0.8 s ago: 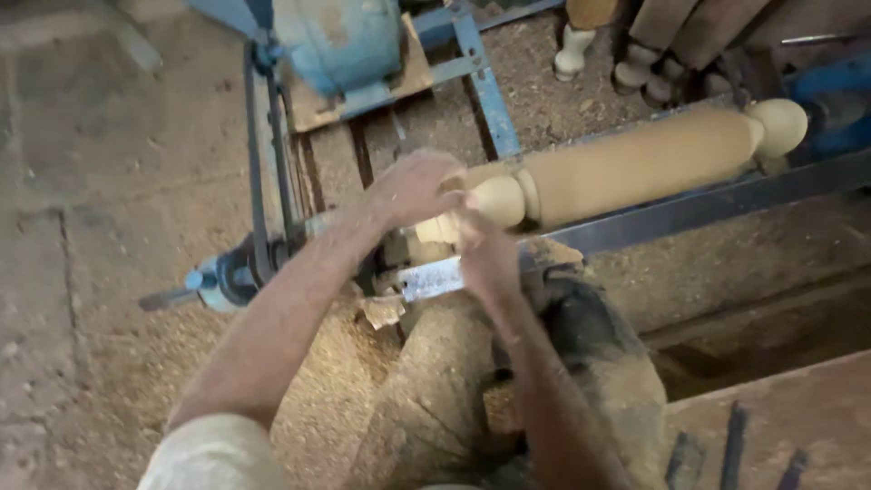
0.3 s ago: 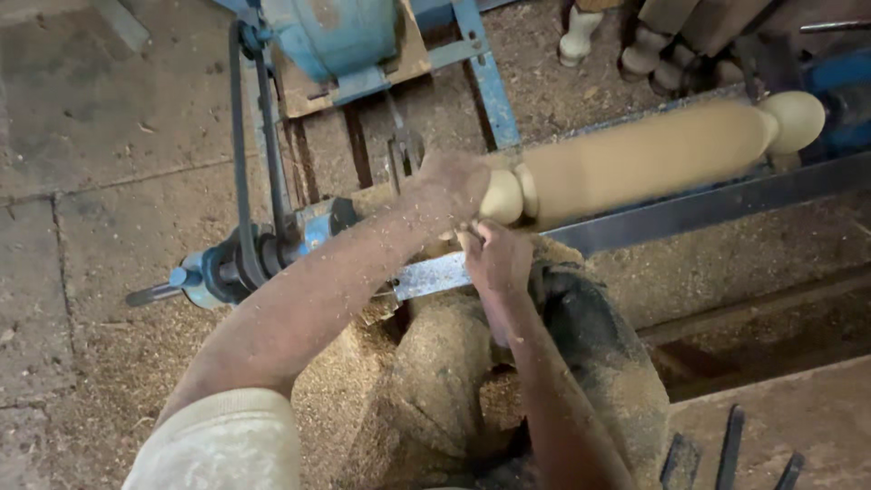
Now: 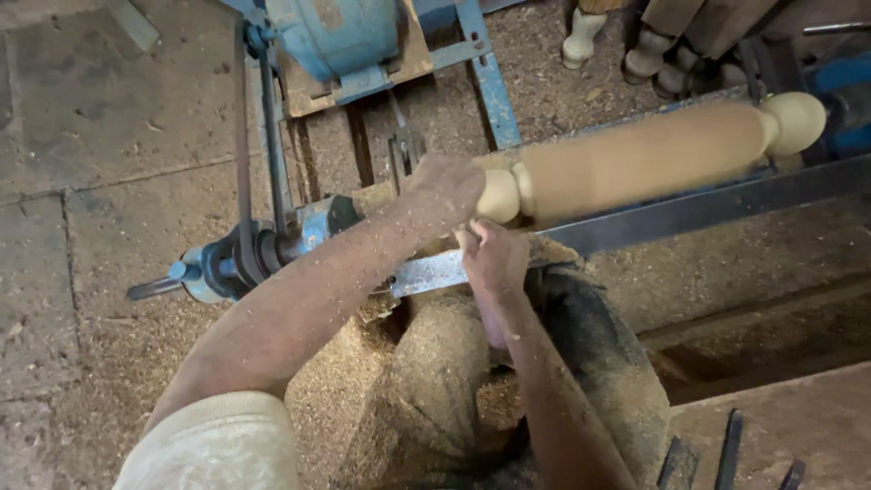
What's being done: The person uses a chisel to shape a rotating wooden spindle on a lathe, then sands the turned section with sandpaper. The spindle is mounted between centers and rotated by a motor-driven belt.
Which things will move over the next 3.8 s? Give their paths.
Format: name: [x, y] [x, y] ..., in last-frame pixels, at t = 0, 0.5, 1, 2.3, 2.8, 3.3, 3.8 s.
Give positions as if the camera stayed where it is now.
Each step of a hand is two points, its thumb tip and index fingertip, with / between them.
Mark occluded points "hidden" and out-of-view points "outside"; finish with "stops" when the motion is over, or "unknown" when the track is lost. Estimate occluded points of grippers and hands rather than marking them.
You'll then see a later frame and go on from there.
wood-turning chisel with reddish handle: [480, 269] [477, 272] [480, 262] [495, 249] [492, 262] [793, 291] hidden
left hand: [464, 209]/[459, 201] [459, 212]/[457, 202] [467, 198]/[468, 184] [483, 171]/[493, 168] [457, 193]/[454, 180] [367, 330]/[401, 336] [357, 301]/[395, 299]
right hand: [459, 229]/[472, 233] [460, 234]/[471, 226] [471, 222]/[481, 234] [475, 249]/[481, 224] [467, 265]/[469, 238] [759, 343]/[808, 328] [657, 358]/[662, 347]

